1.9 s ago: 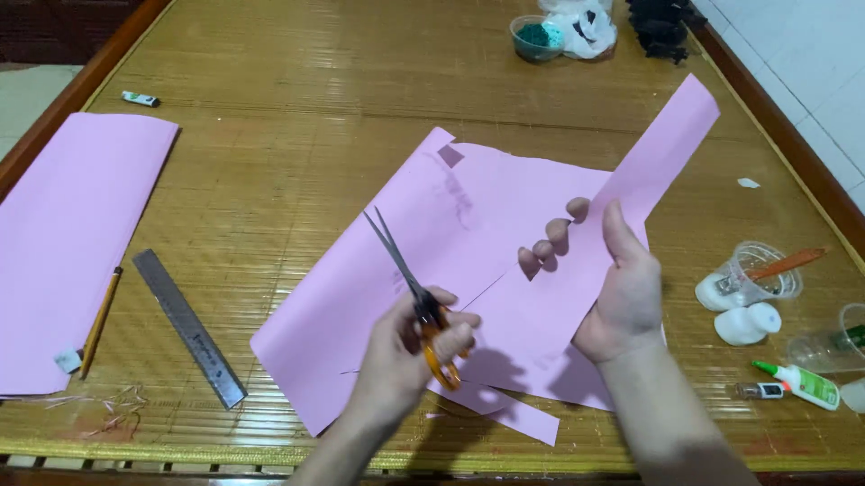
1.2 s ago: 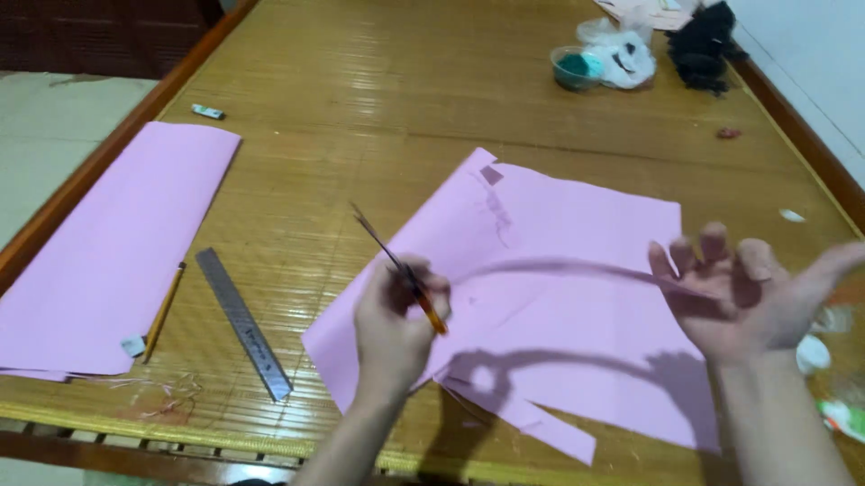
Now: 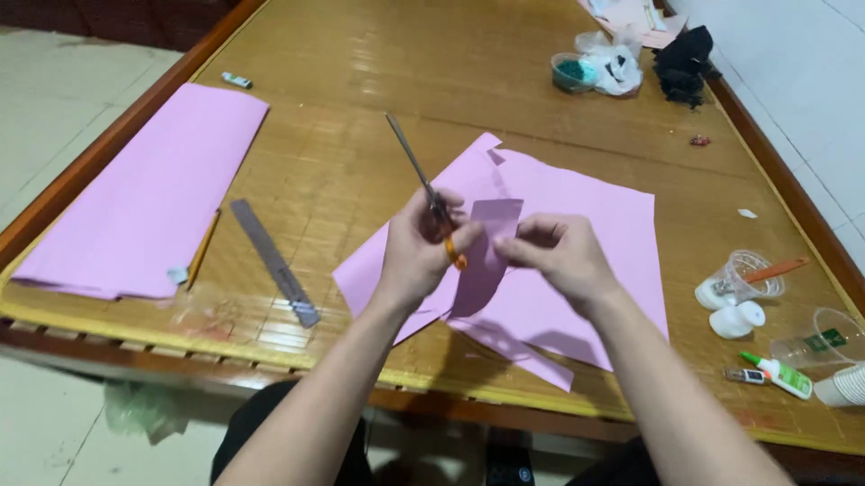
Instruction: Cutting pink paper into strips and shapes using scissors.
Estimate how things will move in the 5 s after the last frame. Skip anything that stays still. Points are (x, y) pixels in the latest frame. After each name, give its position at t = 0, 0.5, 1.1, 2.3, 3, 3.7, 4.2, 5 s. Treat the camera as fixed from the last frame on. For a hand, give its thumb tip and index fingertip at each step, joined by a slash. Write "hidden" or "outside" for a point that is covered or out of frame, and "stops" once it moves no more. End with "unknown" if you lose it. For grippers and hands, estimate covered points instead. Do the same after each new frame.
orange-handled scissors: (434, 203) (479, 234) (477, 263) (492, 222) (489, 256) (500, 256) (487, 259) (497, 265)
wide pink paper strip: (487, 250) (527, 257) (552, 256) (522, 250) (561, 268) (569, 271) (569, 270) (563, 276)
left hand: (484, 230)/(461, 202) (517, 262)/(498, 233) (471, 287)/(474, 272) (521, 248)/(510, 229) (469, 282)/(488, 264) (488, 276)/(505, 266) (481, 286)/(500, 251) (463, 283)/(493, 269)
right hand: (492, 245)/(500, 240) (523, 232)/(523, 238) (533, 239)/(539, 237) (581, 216)/(548, 217) (547, 260)/(537, 254) (557, 248)/(532, 228) (554, 242)/(527, 224) (552, 256)/(530, 240)

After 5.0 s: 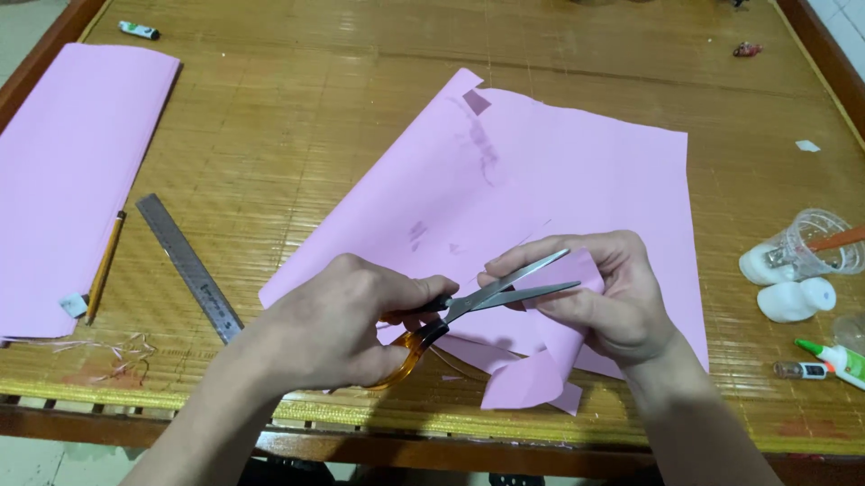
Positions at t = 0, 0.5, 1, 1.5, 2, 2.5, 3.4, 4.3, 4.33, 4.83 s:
orange-handled scissors: (453, 311) (451, 308) (449, 304) (447, 306) (454, 300) (455, 298) (432, 262) (149, 165) (145, 164) (150, 173)
wide pink paper strip: (557, 337) (555, 331) (553, 332) (549, 332) (542, 325) (537, 327) (548, 305) (310, 164) (301, 162) (280, 169)
narrow pink paper strip: (487, 359) (487, 359) (487, 359) (487, 359) (487, 359) (487, 359) (487, 359) (507, 381) (495, 373) (478, 371)
thin pink paper sliver: hidden hidden hidden hidden hidden hidden (447, 359) (435, 346) (432, 341) (456, 327)
left hand: (398, 347)/(448, 314) (394, 340)/(423, 328) (389, 340)/(423, 330) (394, 335)/(424, 332) (401, 329)/(427, 331) (404, 328)/(427, 329) (418, 316)/(435, 306) (225, 159)/(192, 152) (223, 160)/(189, 151) (226, 170)/(189, 153)
right hand: (537, 306)/(503, 268) (535, 299)/(501, 271) (530, 299)/(497, 268) (524, 297)/(495, 269) (514, 291)/(489, 266) (512, 289)/(487, 265) (514, 275)/(496, 258) (431, 393)/(451, 357) (432, 391)/(450, 364) (471, 318)/(474, 322)

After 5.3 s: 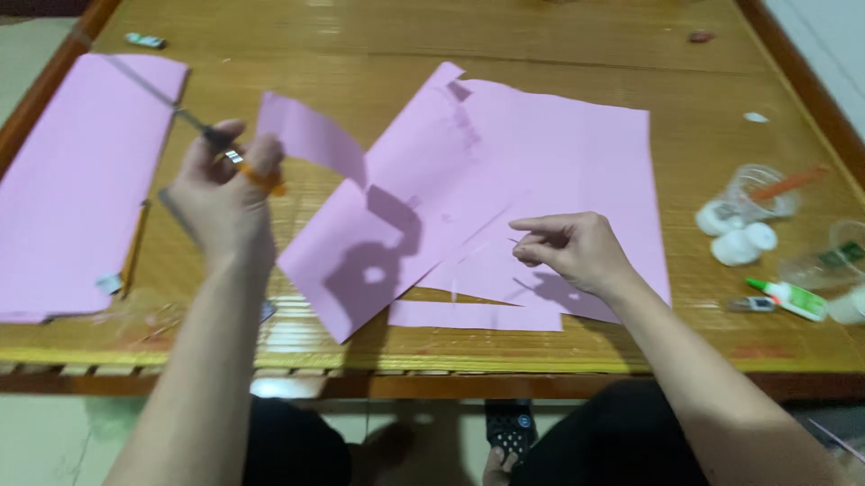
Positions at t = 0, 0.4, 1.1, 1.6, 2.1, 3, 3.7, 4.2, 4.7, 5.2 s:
orange-handled scissors: (214, 136) (223, 155) (254, 149) (342, 163) (321, 156) (240, 139) (270, 135) (300, 151) (375, 190) (360, 170)
wide pink paper strip: (324, 139) (320, 147) (356, 159) (401, 222) (447, 211) (368, 148) (365, 139) (392, 150) (448, 198) (492, 186)
thin pink paper sliver: (473, 251) (816, 349) hidden hidden hidden hidden hidden hidden hidden hidden
left hand: (274, 138)/(238, 126) (270, 144)/(236, 133) (312, 153)/(278, 141) (393, 190)/(371, 165) (384, 172)/(356, 151) (293, 134)/(262, 129) (322, 135)/(290, 126) (362, 159)/(336, 146) (426, 196)/(407, 185) (412, 182)/(393, 166)
right hand: (522, 256)/(513, 230) outside unknown

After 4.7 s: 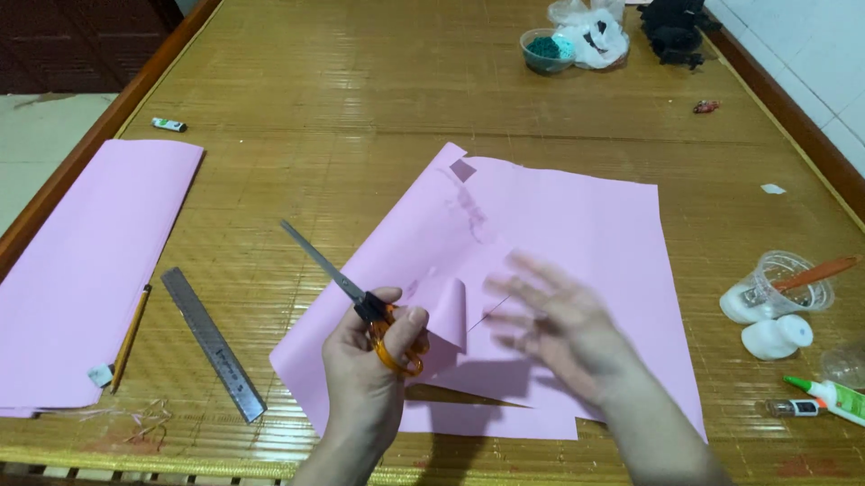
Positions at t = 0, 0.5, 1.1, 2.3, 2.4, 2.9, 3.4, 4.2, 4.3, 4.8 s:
orange-handled scissors: (365, 304) (351, 281) (420, 312) (419, 296) (420, 296) (468, 338) (399, 286) (455, 346) (461, 353) (459, 353)
wide pink paper strip: (443, 311) (492, 293) (569, 267) (519, 259) (501, 278) (525, 308) (492, 355) (553, 339) (554, 347) (554, 354)
left hand: (419, 310)/(400, 294) (405, 295)/(387, 273) (462, 349)/(449, 318) (462, 322)/(446, 295) (464, 327)/(445, 296) (495, 371)/(486, 347) (454, 314)/(427, 288) (438, 377)/(463, 331) (442, 377)/(466, 332) (432, 374)/(466, 335)
right hand: (518, 286)/(508, 256) (486, 327)/(488, 320) (649, 213)/(663, 228) (515, 272)/(503, 273) (498, 283)/(486, 292) (543, 261)/(546, 257) (478, 320)/(471, 314) (519, 316)/(512, 305) (518, 326)/(512, 313) (522, 328)/(515, 316)

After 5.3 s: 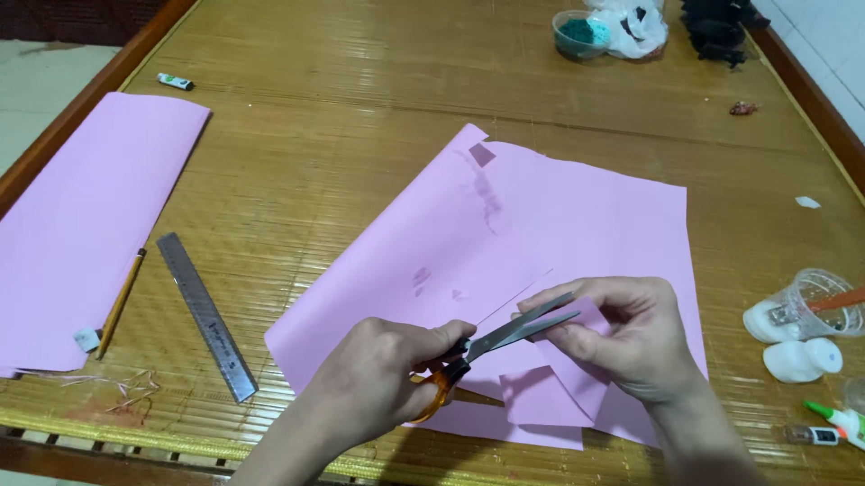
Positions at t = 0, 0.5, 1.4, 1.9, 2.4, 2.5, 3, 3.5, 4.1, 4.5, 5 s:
orange-handled scissors: (469, 351) (464, 351) (467, 349) (470, 344) (467, 345) (464, 344) (461, 340) (463, 337) (465, 335) (466, 335) (461, 322)
wide pink paper strip: (578, 371) (576, 372) (569, 371) (569, 371) (565, 365) (561, 364) (554, 353) (556, 349) (549, 349) (544, 341) (545, 325)
left hand: (440, 372)/(473, 340) (437, 368)/(473, 343) (444, 362)/(473, 337) (440, 366)/(477, 344) (445, 363)/(474, 339) (443, 362)/(473, 339) (439, 357)/(469, 334) (445, 361)/(464, 325) (444, 365)/(466, 326) (443, 364)/(468, 324) (448, 350)/(467, 310)
right hand: (545, 333)/(540, 323) (540, 334)/(549, 331) (534, 332)/(530, 321) (529, 333)/(520, 314) (527, 329)/(516, 310) (527, 328)/(517, 312) (523, 325)/(515, 313) (522, 321)/(518, 314) (514, 321)/(507, 312) (514, 323)/(506, 313) (523, 309)/(523, 305)

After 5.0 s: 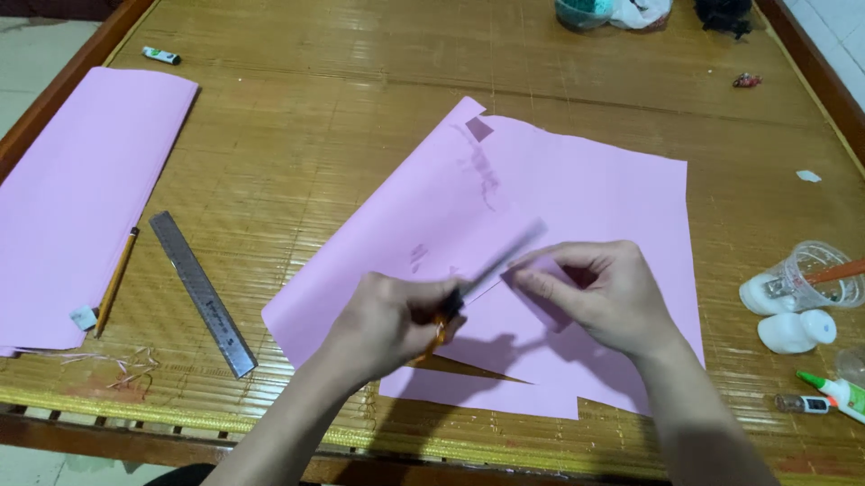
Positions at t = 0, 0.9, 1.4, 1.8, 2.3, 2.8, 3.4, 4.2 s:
orange-handled scissors: (459, 296) (340, 231) (344, 228) (436, 314) (425, 325) (173, 216) (388, 380) (338, 301)
wide pink paper strip: (543, 297) (436, 263) (585, 263) (608, 243) (598, 329) (584, 308) (584, 267) (558, 317)
large cut pink paper sheet: (508, 243) (508, 243) (508, 243) (508, 243) (523, 253) (475, 205) (544, 229) (569, 224)
left hand: (446, 323)/(466, 283) (384, 240)/(368, 228) (396, 240)/(378, 225) (420, 334)/(412, 321) (408, 342)/(410, 320) (213, 241)/(204, 237) (398, 417)/(396, 407) (331, 337)/(322, 317)
right hand: (521, 281)/(521, 278) (493, 319)/(517, 219) (567, 246)/(583, 225) (593, 268)/(602, 266) (572, 332)/(596, 307) (565, 300)/(576, 271) (584, 292)/(607, 266) (553, 355)/(566, 317)

